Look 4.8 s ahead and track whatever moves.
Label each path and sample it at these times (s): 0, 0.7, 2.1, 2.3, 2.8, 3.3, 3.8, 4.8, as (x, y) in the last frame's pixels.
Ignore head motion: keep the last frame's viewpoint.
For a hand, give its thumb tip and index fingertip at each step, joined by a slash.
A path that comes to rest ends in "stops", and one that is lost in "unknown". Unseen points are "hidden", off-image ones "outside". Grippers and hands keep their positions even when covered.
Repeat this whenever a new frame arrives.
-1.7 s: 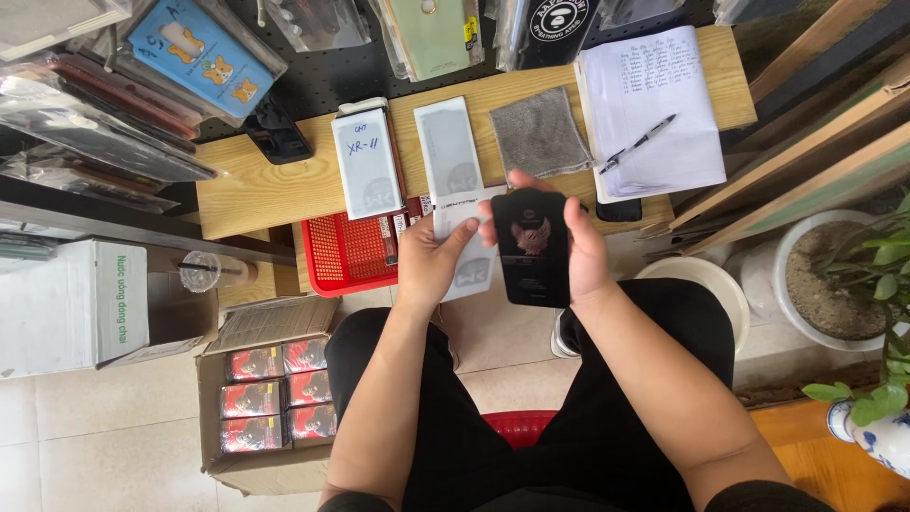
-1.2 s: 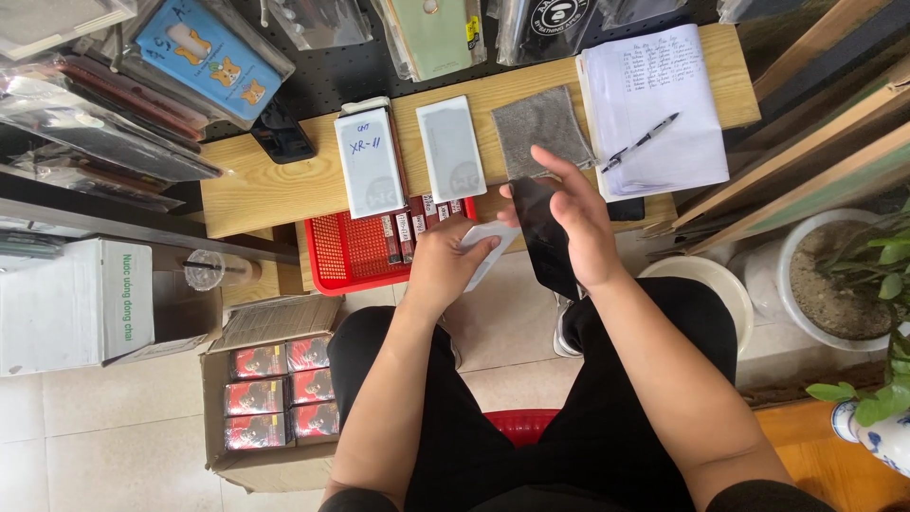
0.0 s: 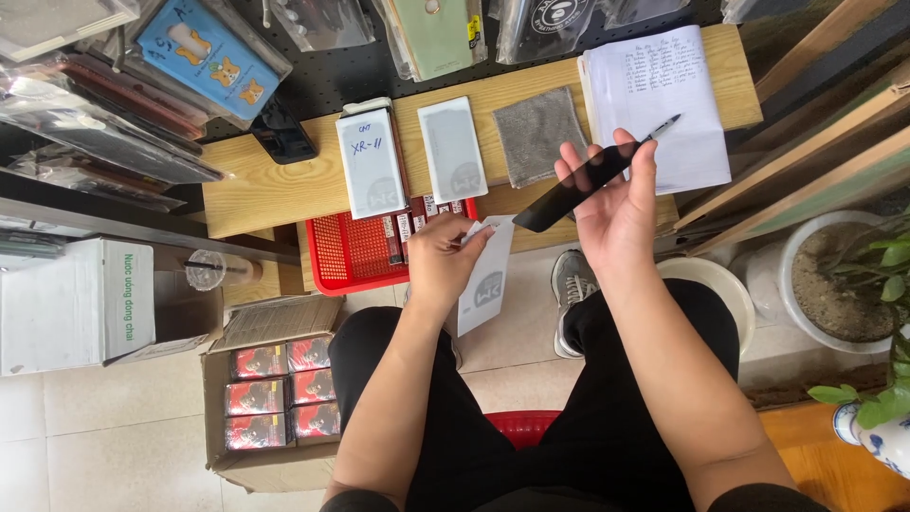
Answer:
black glass screen protector: (576, 186) (540, 201) hidden hidden hidden hidden hidden hidden
white paper sleeve: (485, 274) (482, 288) (484, 269) (491, 258) (487, 264) (482, 260) (432, 248) (510, 263)
left hand: (490, 230)/(482, 231) (498, 235)/(498, 231) (486, 216)/(482, 216) (511, 242)/(505, 235) (510, 240)/(503, 228) (502, 228)/(496, 225) (375, 188)/(394, 197) (511, 238)/(490, 251)
right hand: (656, 146)/(618, 135) (603, 156)/(608, 148) (496, 242)/(492, 205) (512, 225)/(513, 197) (503, 225)/(501, 221) (518, 198)/(522, 189) (447, 299)/(456, 320) (515, 201)/(543, 232)

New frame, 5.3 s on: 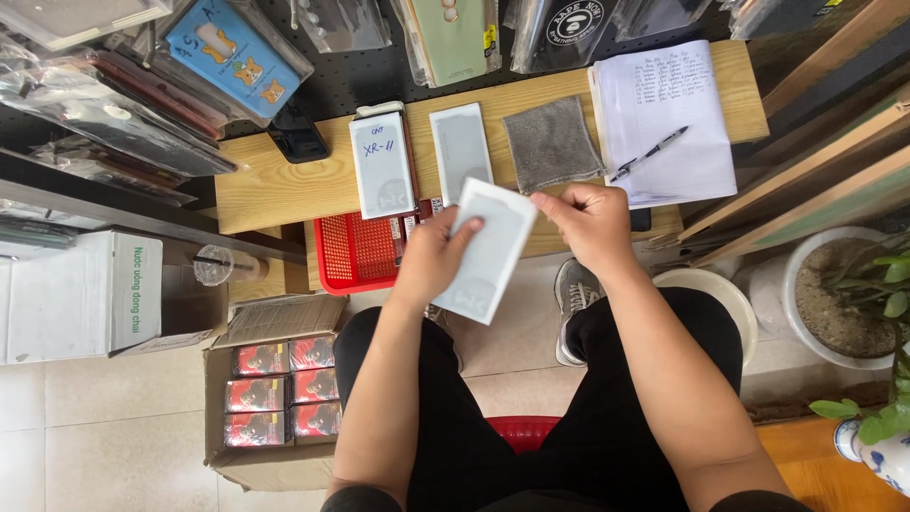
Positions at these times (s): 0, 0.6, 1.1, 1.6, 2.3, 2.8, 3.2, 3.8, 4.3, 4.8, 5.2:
white paper sleeve: (485, 250) (379, 166) stops
white paper sleeve: (461, 149) (461, 149) (461, 149) (464, 168) (453, 241) (461, 247) (474, 213) (517, 266) (550, 295) (550, 316) (546, 301)
black glass screen protector: hidden hidden hidden hidden hidden hidden (473, 150) (548, 194) (575, 210) (636, 192) (558, 253)
left hand: (483, 226)/(477, 231) (373, 169)/(337, 144) (439, 175)/(430, 180) (460, 201)/(465, 215) (411, 211)/(464, 159) (429, 204)/(512, 200) (460, 198)/(516, 208) (506, 227)/(560, 242) (515, 240)/(602, 281) (539, 318)/(591, 323) (521, 250)/(590, 270)
right hand: (539, 197)/(554, 221) (518, 213)/(525, 228) (518, 214)/(522, 227) (516, 216)/(521, 226) (474, 288)/(488, 316) (470, 285)/(484, 305) (478, 249)/(476, 250) (576, 176)/(549, 168) (632, 204)/(552, 183) (731, 131)/(674, 112) (624, 169)/(557, 176)

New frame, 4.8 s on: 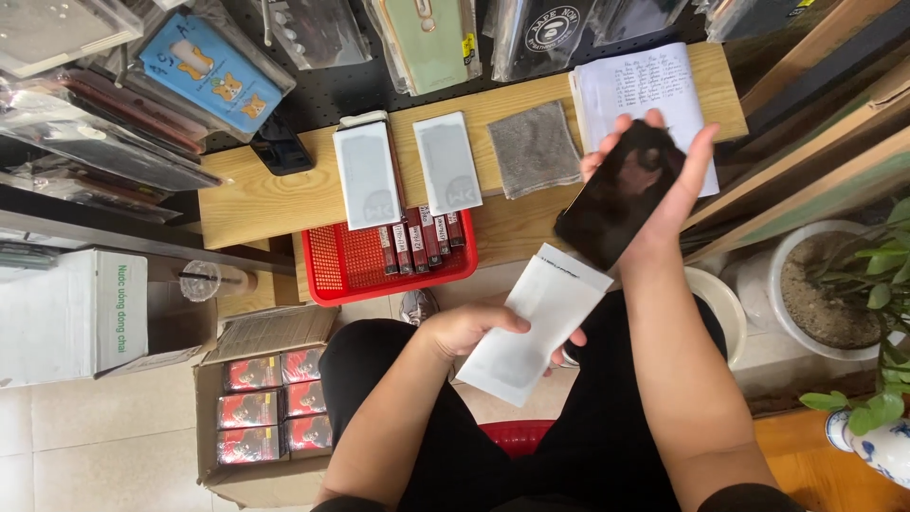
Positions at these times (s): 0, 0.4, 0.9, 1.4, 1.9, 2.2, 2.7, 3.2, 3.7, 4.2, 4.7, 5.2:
white paper sleeve: (535, 326) (531, 309) (464, 268) (459, 268) (404, 250) (411, 252) (417, 250) (420, 247) (420, 218) (469, 182) (458, 196) (497, 211)
black glass screen protector: (620, 195) (545, 258) (487, 237) (481, 239) (411, 207) (419, 208) (422, 206) (423, 202) (427, 163) (505, 114) (500, 132) (537, 153)
left hand: (527, 325)/(579, 328) (508, 256)/(578, 274) (461, 243)/(503, 224) (446, 250)/(504, 226) (384, 243)/(434, 190) (399, 244)/(438, 193) (386, 231)/(453, 194) (386, 213)/(455, 184) (378, 178)/(472, 153) (427, 156)/(483, 118) (436, 170)/(475, 116) (484, 181)/(528, 142)
right hand: (710, 132)/(653, 115) (606, 173)/(541, 181) (531, 217)/(506, 200) (524, 229)/(508, 208) (504, 238)/(491, 211) (493, 247)/(481, 215) (483, 255)/(472, 223) (483, 261)/(473, 224) (497, 252)/(490, 209) (504, 255)/(500, 229) (551, 150)/(544, 130) (582, 186)/(560, 161)

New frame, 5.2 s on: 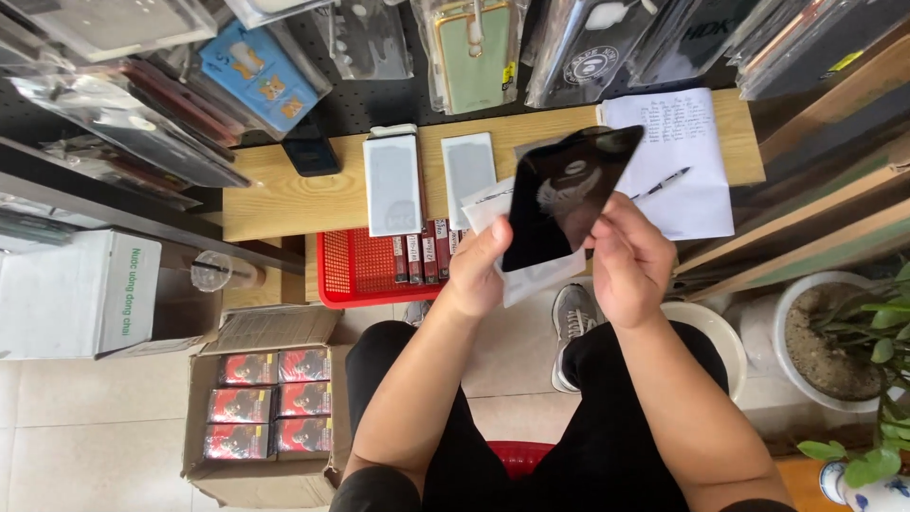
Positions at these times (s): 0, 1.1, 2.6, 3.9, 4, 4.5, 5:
white paper sleeve: (519, 246) (527, 253) (463, 277) (484, 287) (480, 289) (442, 278) (452, 284)
black glass screen protector: (563, 196) (580, 205) (477, 244) (495, 256) (486, 256) (448, 247) (470, 256)
left hand: (511, 218)/(554, 184) (532, 221)/(567, 182) (436, 225)/(489, 218) (464, 241)/(512, 234) (455, 238)/(505, 231) (413, 232)/(462, 212) (429, 242)/(485, 225)
right hand: (603, 231)/(584, 205) (602, 233)/(591, 202) (482, 319)/(451, 276) (531, 258)/(521, 189) (524, 273)/(513, 205) (465, 375)/(429, 327) (473, 347)/(439, 303)

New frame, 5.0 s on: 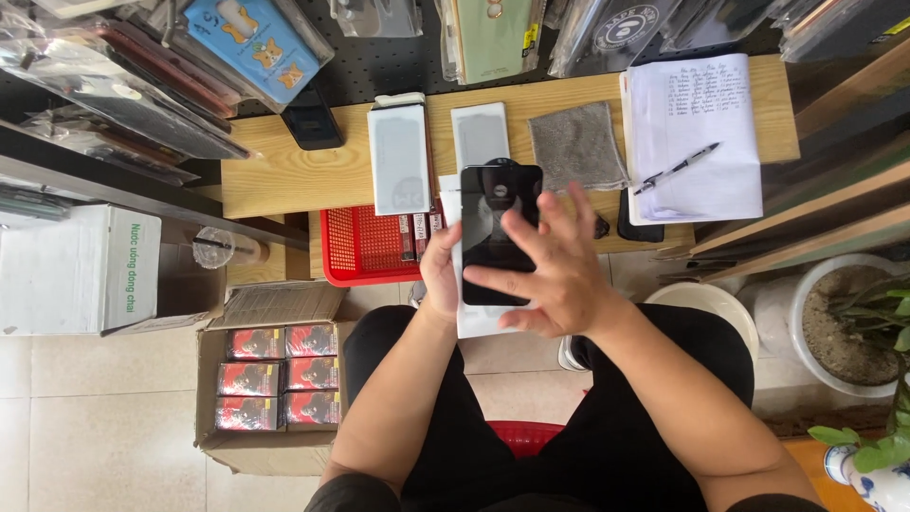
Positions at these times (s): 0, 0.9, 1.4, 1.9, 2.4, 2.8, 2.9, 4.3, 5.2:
white paper sleeve: (479, 262) (468, 249) (510, 274) (520, 283) (508, 266) (496, 250) (486, 248) (466, 245) (458, 244)
black glass screen protector: (500, 232) (481, 212) (526, 243) (540, 254) (520, 238) (505, 222) (490, 215) (448, 197) (443, 198)
left hand: (457, 215)/(518, 198) (438, 186)/(503, 175) (498, 206)/(545, 201) (518, 241)/(549, 231) (491, 211)/(539, 202) (487, 197)/(501, 187) (465, 198)/(488, 187) (388, 173)/(459, 147) (382, 176)/(448, 149)
right hand: (500, 330)/(465, 282) (481, 344)/(442, 292) (527, 278)/(497, 216) (556, 254)/(538, 181) (562, 234)/(556, 162) (555, 235)/(531, 170) (547, 250)/(513, 192) (503, 325)/(462, 270) (522, 314)/(485, 255)

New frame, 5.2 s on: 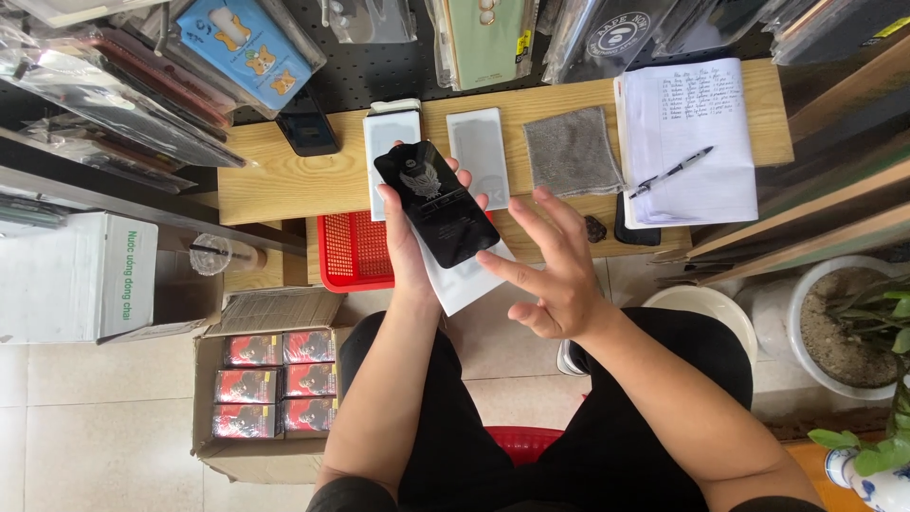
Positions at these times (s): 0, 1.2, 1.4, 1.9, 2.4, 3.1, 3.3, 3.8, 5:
white paper sleeve: (452, 249) (504, 258) (506, 257) (489, 255) (498, 258) (498, 257) (498, 257) (500, 245) (535, 274)
black glass screen protector: (437, 203) (527, 251) (528, 247) (570, 235) (565, 249) (560, 246) (559, 246) (544, 233) (614, 231)
left hand: (375, 182)/(440, 155) (551, 260)/(524, 180) (556, 261)/(519, 175) (508, 212)/(495, 177) (521, 223)/(518, 205) (520, 215)/(519, 197) (516, 214)/(517, 196) (533, 224)/(504, 171) (543, 244)/(547, 253)
right hand: (516, 319)/(478, 260) (539, 241)/(533, 193) (532, 232)/(548, 162) (616, 182)/(566, 148) (617, 198)/(553, 168) (602, 187)/(554, 159) (597, 184)/(553, 158) (561, 207)/(560, 160) (677, 164)/(604, 145)

